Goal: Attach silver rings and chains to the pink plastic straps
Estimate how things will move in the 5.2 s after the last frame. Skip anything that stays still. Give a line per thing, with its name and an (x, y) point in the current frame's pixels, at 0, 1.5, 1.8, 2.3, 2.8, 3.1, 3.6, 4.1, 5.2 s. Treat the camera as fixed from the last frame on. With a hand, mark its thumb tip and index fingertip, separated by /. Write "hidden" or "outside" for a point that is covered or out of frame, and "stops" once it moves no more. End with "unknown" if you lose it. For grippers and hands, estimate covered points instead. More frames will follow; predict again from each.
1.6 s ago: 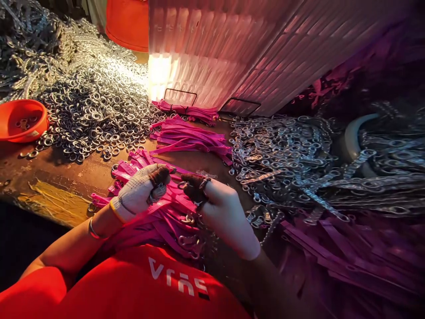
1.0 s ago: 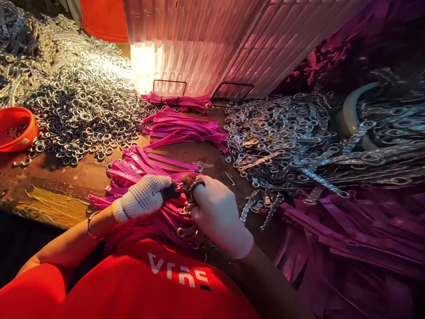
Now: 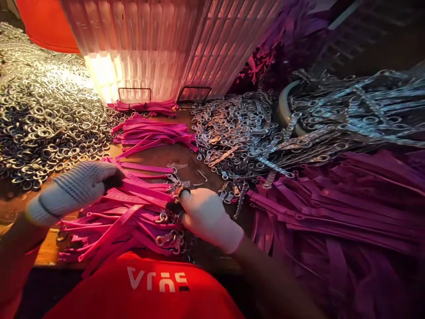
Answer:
bunch of pink plastic straps: (154, 134) (154, 134) (154, 134) (154, 134) (163, 136) (159, 142) (161, 143) (157, 143) (157, 143)
pink plastic strap: hidden hidden hidden hidden hidden hidden hidden (186, 140) (150, 169)
silver chain link: hidden (165, 199) (167, 197) (180, 180) (178, 180) (178, 182) (179, 183) (180, 181) (168, 189)
right hand: (182, 207)/(180, 203) (173, 200)/(161, 188) (178, 211)/(168, 203) (185, 186)/(182, 191) (181, 185)/(177, 188) (181, 187)/(177, 188) (180, 187)/(177, 189) (183, 186)/(179, 189) (172, 197)/(169, 199)

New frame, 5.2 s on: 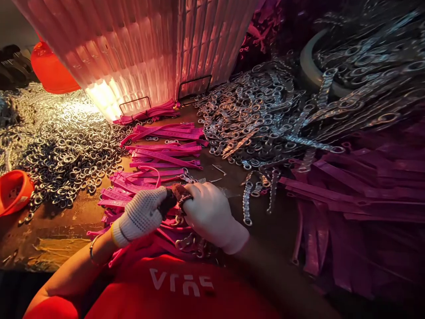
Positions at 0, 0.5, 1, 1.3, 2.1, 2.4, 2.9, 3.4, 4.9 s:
pink plastic strap: (157, 175) (153, 177) (152, 191) hidden hidden hidden hidden hidden hidden
handful of silver rings: hidden hidden hidden (146, 195) (154, 218) (151, 223) (156, 220) (148, 224) hidden
silver chain link: (178, 192) (172, 200) (185, 198) hidden hidden hidden hidden hidden hidden
silver chain link: hidden hidden hidden (215, 149) (161, 196) (163, 204) (168, 203) (165, 196) (219, 166)
left hand: (170, 202)/(172, 207) (169, 204)/(167, 213) (131, 189)/(133, 186) (145, 170)/(159, 181) (172, 214)/(176, 180) (165, 210)/(174, 196) (169, 210)/(171, 208) (154, 195)/(159, 199) (202, 169)/(204, 170)
right hand: (184, 199)/(182, 202) (188, 208)/(182, 204) (191, 202)/(190, 200) (222, 153)/(218, 157) (166, 207)/(156, 196) (169, 199)/(163, 193) (175, 204)/(164, 196) (171, 202)/(169, 195) (222, 176)/(215, 168)

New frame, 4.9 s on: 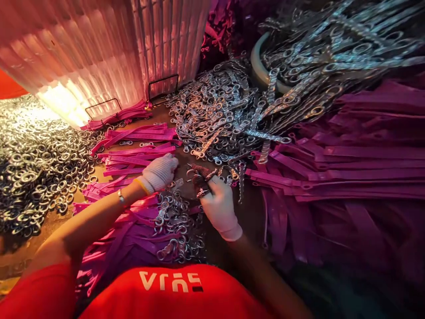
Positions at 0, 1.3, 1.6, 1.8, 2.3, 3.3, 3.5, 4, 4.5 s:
pink plastic strap: (143, 161) (128, 195) (135, 214) hidden hidden hidden hidden hidden hidden
pink plastic strap: hidden hidden hidden hidden hidden hidden (138, 166) (148, 187) (143, 209)
handful of silver rings: hidden hidden hidden (116, 218) (128, 229) hidden hidden hidden hidden
silver chain link: (191, 170) (150, 212) (164, 220) hidden hidden hidden hidden hidden hidden
silver chain link: hidden hidden hidden (192, 152) (169, 181) (162, 203) (184, 174) (163, 194) (156, 216)
left hand: (177, 174)/(179, 174) (141, 226)/(145, 232) (117, 217)/(124, 213) (120, 190)/(132, 197) (142, 204)/(143, 206) (158, 196)/(158, 203) (165, 172)/(168, 169) (143, 184)/(143, 194) (147, 231)/(149, 236)
right hand: (195, 180)/(188, 172) (159, 229)/(157, 225) (176, 214)/(172, 211) (195, 161)/(193, 161) (176, 190)/(163, 179) (173, 209)/(171, 212) (188, 181)/(180, 176) (178, 208)/(162, 199) (168, 227)/(163, 228)

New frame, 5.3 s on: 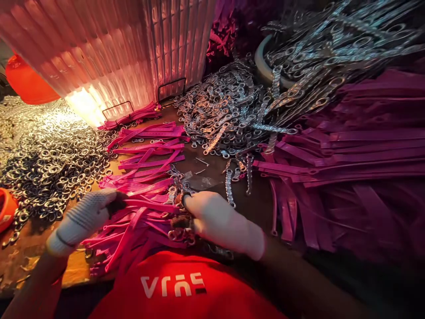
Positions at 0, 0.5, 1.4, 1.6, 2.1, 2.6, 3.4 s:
pink plastic strap: hidden hidden hidden hidden (148, 178) (142, 185) (139, 175)
handful of silver rings: hidden (144, 203) (142, 217) (143, 219) hidden hidden hidden
silver chain link: hidden (221, 145) (160, 201) (156, 205) (168, 166) (153, 171) (155, 183)
left hand: (130, 206)/(132, 205) (149, 188)/(156, 183) (153, 208)/(153, 189) (154, 208)/(153, 192) (127, 189)/(133, 182) (128, 200)/(134, 194) unknown
right hand: (187, 210)/(185, 206) (223, 150)/(222, 148) (164, 203)/(160, 190) (166, 212)/(157, 204) (174, 172)/(172, 176) (150, 173)/(151, 176) (154, 187)/(152, 185)

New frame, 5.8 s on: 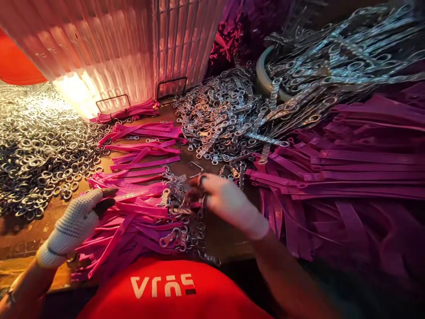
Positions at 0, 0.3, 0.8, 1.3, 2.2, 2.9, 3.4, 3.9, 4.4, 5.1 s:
pink plastic strap: hidden hidden hidden hidden (135, 168) (69, 161) (156, 189) (157, 193) (156, 201) hidden
handful of silver rings: hidden (124, 205) (130, 219) hidden hidden hidden hidden hidden hidden (132, 195)
silver chain link: hidden hidden (209, 161) (152, 205) (179, 171) (182, 185) (165, 192) (166, 194) (167, 197) hidden
left hand: (114, 204)/(117, 194) (131, 187)/(137, 178) (140, 185)/(151, 195) (150, 206)/(147, 216) (117, 171)/(117, 170) (68, 155)/(59, 139) (164, 196)/(155, 213) (160, 206)/(160, 212) unknown
right hand: (193, 192)/(190, 189) (208, 146)/(208, 145) (217, 163)/(214, 171) (163, 212)/(152, 196) (176, 176)/(172, 174) (187, 191)/(177, 181) (179, 204)/(172, 205) (176, 204)/(167, 201) (176, 214)/(171, 210) (193, 156)/(193, 154)

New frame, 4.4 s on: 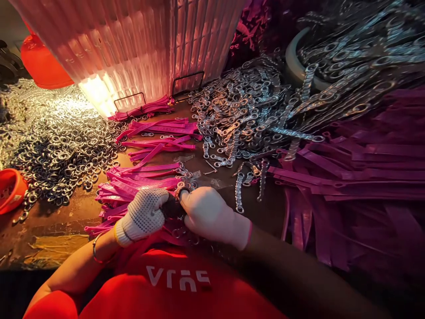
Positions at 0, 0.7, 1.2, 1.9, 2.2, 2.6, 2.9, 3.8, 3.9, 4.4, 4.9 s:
pink plastic strap: hidden hidden hidden hidden hidden hidden hidden (150, 154) (151, 155) (152, 157) (169, 171)
silver chain link: hidden (205, 147) (180, 174) (166, 198) (177, 191) (184, 172) (210, 161) (183, 175) (182, 178) (180, 173) (178, 179)
right hand: (189, 207)/(184, 204) (209, 152)/(208, 150) (185, 174)/(180, 167) (182, 212)/(161, 197) (194, 209)/(185, 209) (187, 194)/(182, 197) (209, 171)/(201, 170) (194, 188)/(178, 176) (193, 191)/(177, 179) (190, 189)/(174, 180) (192, 194)/(183, 196)

